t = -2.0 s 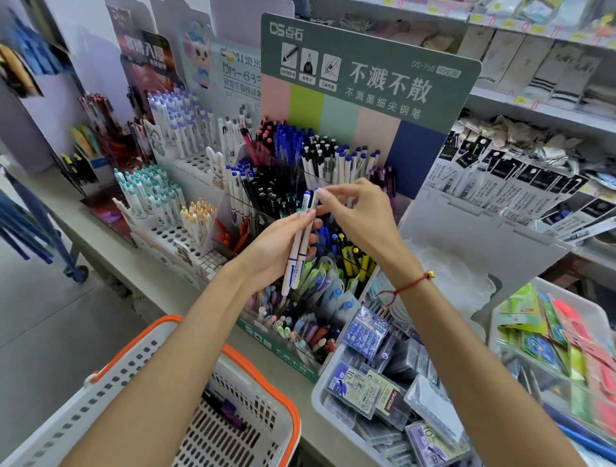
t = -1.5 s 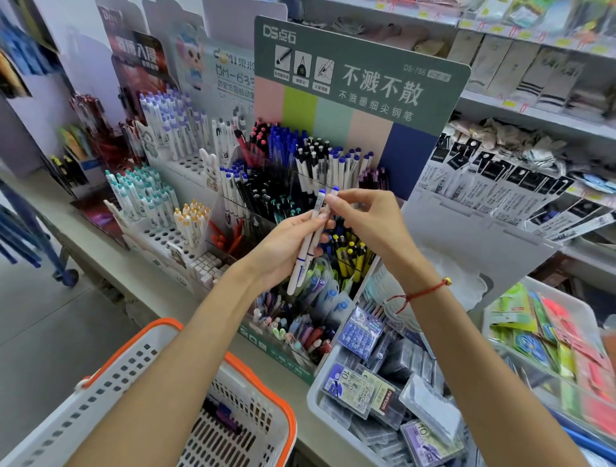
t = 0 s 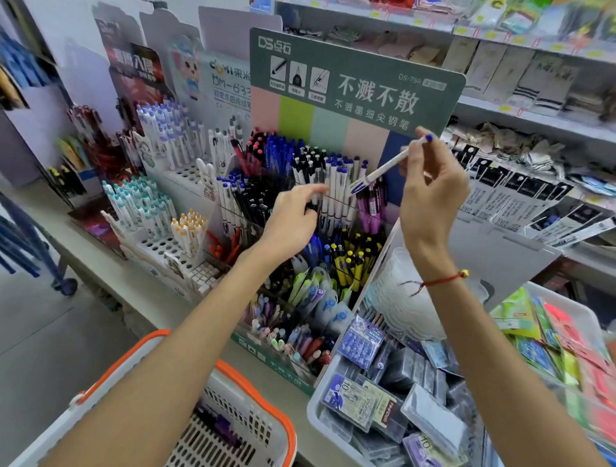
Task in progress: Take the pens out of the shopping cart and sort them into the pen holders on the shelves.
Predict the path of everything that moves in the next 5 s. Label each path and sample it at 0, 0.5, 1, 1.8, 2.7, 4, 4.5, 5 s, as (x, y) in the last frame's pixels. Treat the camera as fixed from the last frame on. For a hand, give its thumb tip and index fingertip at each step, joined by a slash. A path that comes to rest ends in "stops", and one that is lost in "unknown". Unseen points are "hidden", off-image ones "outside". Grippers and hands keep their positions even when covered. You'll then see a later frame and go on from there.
white pen with blue cap: (390, 165) (381, 155) (347, 191) hidden hidden hidden hidden hidden
black pen: hidden hidden hidden hidden (154, 424) outside outside outside
black pen: hidden hidden hidden hidden (195, 407) (174, 431) (150, 439) (146, 443)
blue pen with clear barrel: hidden hidden hidden hidden (198, 399) (171, 438) (151, 447) (149, 450)
purple pen with black grip: hidden hidden hidden hidden (159, 436) outside outside outside
purple pen with black grip: hidden hidden hidden hidden hidden (205, 460) (190, 454) (195, 450)
pink pen with black grip: hidden hidden hidden hidden (145, 441) outside outside outside
left hand: (307, 208)/(328, 183) (302, 216)/(332, 188) (303, 219)/(331, 188) (188, 296)/(198, 278) outside/(128, 438) outside outside outside
right hand: (415, 143)/(414, 130) (398, 121)/(408, 109) (359, 170)/(359, 161) (222, 290)/(217, 290) (210, 429)/(213, 398) (164, 445)/(162, 453) outside outside

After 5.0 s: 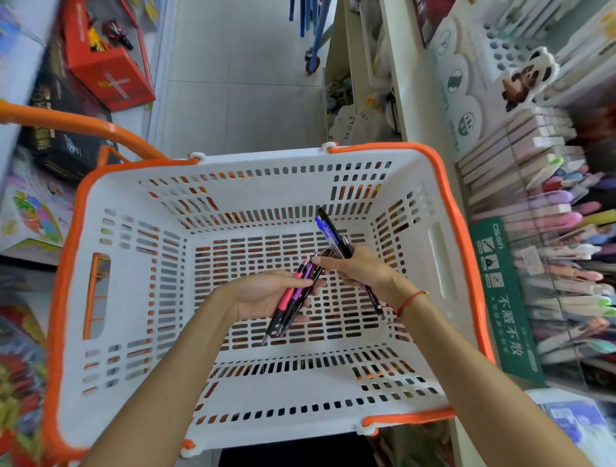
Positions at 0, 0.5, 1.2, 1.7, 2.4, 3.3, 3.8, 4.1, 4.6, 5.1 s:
black pen: (300, 297) (305, 291) (281, 234) (278, 246) (265, 256) (244, 278) (247, 286) (233, 246) (261, 285) (262, 273)
black pen: (338, 238) (320, 240) (330, 242) (329, 246) (323, 240) (346, 230) (327, 228) (314, 259) (303, 282) (303, 256)
blue pen with clear barrel: (336, 245) (318, 247) (325, 242) (323, 251) (317, 247) (309, 260) (284, 264) (249, 232) (290, 284) (291, 263)
purple pen with black grip: (297, 294) hidden hidden (285, 229) (274, 240) (267, 261) (272, 266) (275, 269) (280, 274) (285, 260)
purple pen with black grip: (367, 286) (360, 283) (311, 290) (342, 306) (344, 294) (384, 279) (372, 278) (392, 273) (372, 257) (313, 256)
pink pen with black grip: (284, 302) (288, 299) (286, 230) (278, 233) (270, 247) (259, 263) (264, 270) (267, 275) (272, 282) (276, 271)
left hand: (315, 286)/(327, 290) (335, 312)/(338, 291) (293, 217)/(313, 226) (292, 232)/(298, 209) (281, 228)/(294, 215) (293, 254)/(297, 263) (293, 252)/(311, 266) (259, 214)/(272, 224) (305, 266)/(316, 279) (307, 259)/(317, 254)
right hand: (314, 262)/(331, 270) (303, 261)/(310, 275) (299, 227)/(291, 239) (295, 264)/(300, 269) (311, 242)/(293, 251) (327, 251)/(327, 270) (324, 233)/(323, 253) (332, 264)/(324, 273) (310, 246)/(320, 251) (319, 211)/(307, 216)

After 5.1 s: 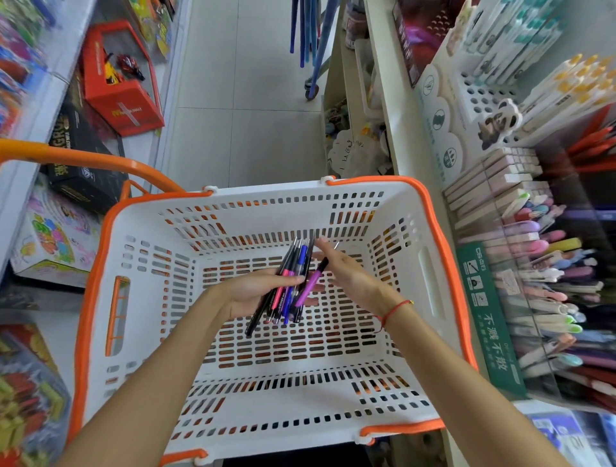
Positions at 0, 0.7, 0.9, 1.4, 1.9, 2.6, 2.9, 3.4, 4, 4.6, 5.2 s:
black pen: (268, 294) (262, 302) (263, 316) (326, 243) (384, 220) (527, 176) outside (606, 133) outside outside hidden
black pen: (304, 277) (302, 288) hidden hidden hidden (539, 224) outside outside hidden hidden hidden
blue pen with clear barrel: (294, 284) (290, 296) (284, 325) (328, 253) (397, 238) (529, 204) outside (600, 166) outside outside (600, 185)
purple pen with black grip: (288, 282) hidden hidden hidden hidden hidden hidden outside outside outside outside
purple pen with black grip: (314, 277) (287, 300) (289, 314) (333, 262) (395, 246) (535, 191) outside (612, 143) outside outside outside
pink pen with black grip: (280, 292) (273, 296) (275, 312) hidden hidden hidden hidden hidden hidden hidden outside
left hand: (308, 281)/(317, 276) (304, 292)/(310, 301) (314, 306)/(317, 314) (285, 252)/(285, 270) (439, 222)/(441, 214) outside/(559, 213) outside outside outside outside outside
right hand: (318, 237)/(308, 241) (325, 278)/(306, 223) (304, 293)/(287, 271) (326, 294)/(341, 301) (382, 280)/(418, 296) outside/(615, 194) outside outside outside outside outside

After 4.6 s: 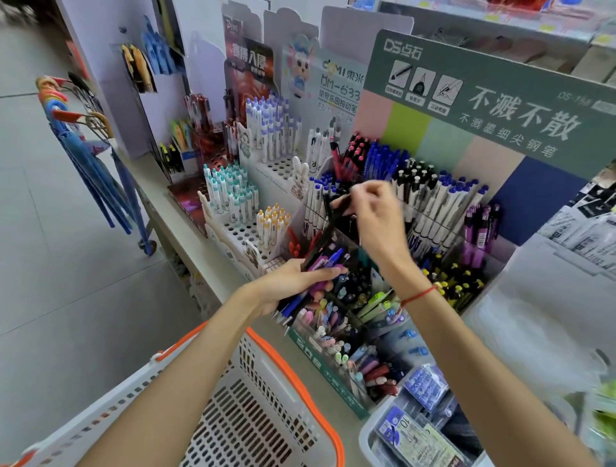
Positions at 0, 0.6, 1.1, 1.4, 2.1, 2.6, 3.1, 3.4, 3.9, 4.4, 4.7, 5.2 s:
blue pen with clear barrel: (311, 284) (292, 282) (302, 275) (320, 276) (422, 188) (398, 147) (394, 168) hidden hidden hidden hidden hidden
purple pen with black grip: (303, 272) (302, 273) (311, 269) (315, 262) (325, 245) (331, 233) (326, 232) (335, 231) (362, 238) (552, 215) (500, 243) (496, 245)
purple pen with black grip: (306, 275) (288, 266) (295, 266) (313, 267) (339, 234) (318, 231) (313, 226) (322, 226) (344, 239) (374, 260) (393, 267) (389, 262)
pink pen with black grip: hidden (309, 257) hidden hidden hidden (323, 236) (318, 232) (327, 231) (349, 242) (381, 261) (405, 260) (402, 265)
left hand: (342, 269)/(344, 276) (311, 262)/(316, 267) (325, 257)/(332, 256) (343, 266)/(348, 272) (372, 216)/(381, 232) (333, 218)/(348, 215) (331, 217)/(345, 212) (342, 210)/(354, 210) (369, 218)/(385, 219) (394, 236)/(388, 243) (408, 245)/(412, 249) (415, 244)/(428, 245)
right hand: (354, 186)/(351, 192) (372, 183)/(377, 184) (348, 209)/(355, 210) (330, 237)/(333, 246) (456, 172)/(451, 166) (411, 127)/(412, 121) (401, 151)/(406, 134) (391, 159)/(393, 162) (377, 191)/(374, 197) (586, 183)/(591, 170) (499, 216)/(508, 209) (500, 199)/(494, 198)

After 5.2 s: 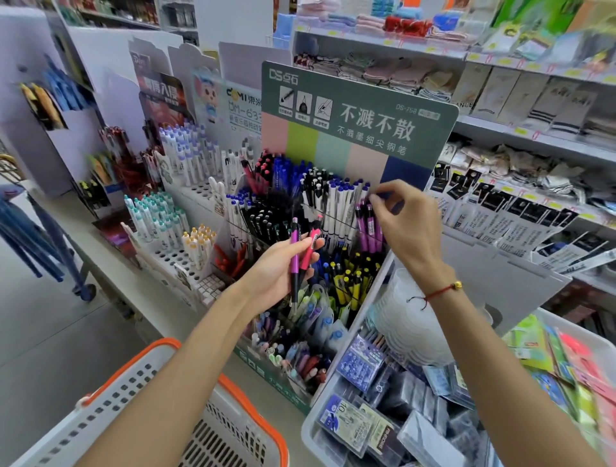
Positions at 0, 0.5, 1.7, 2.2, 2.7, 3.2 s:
purple pen with black grip: (295, 260) (335, 228) hidden hidden hidden hidden
pink pen with black grip: (306, 260) (311, 269) (285, 234) (264, 135) (254, 161) (256, 173)
left hand: (313, 240)/(326, 239) (330, 251)/(342, 251) (289, 215)/(295, 208) (239, 198)/(244, 165) (240, 190)/(243, 169) (241, 192)/(245, 170)
right hand: (373, 193)/(371, 192) (356, 193)/(351, 196) (286, 196)/(287, 196) (273, 114)/(274, 108) (252, 140)/(255, 134) (256, 159)/(266, 156)

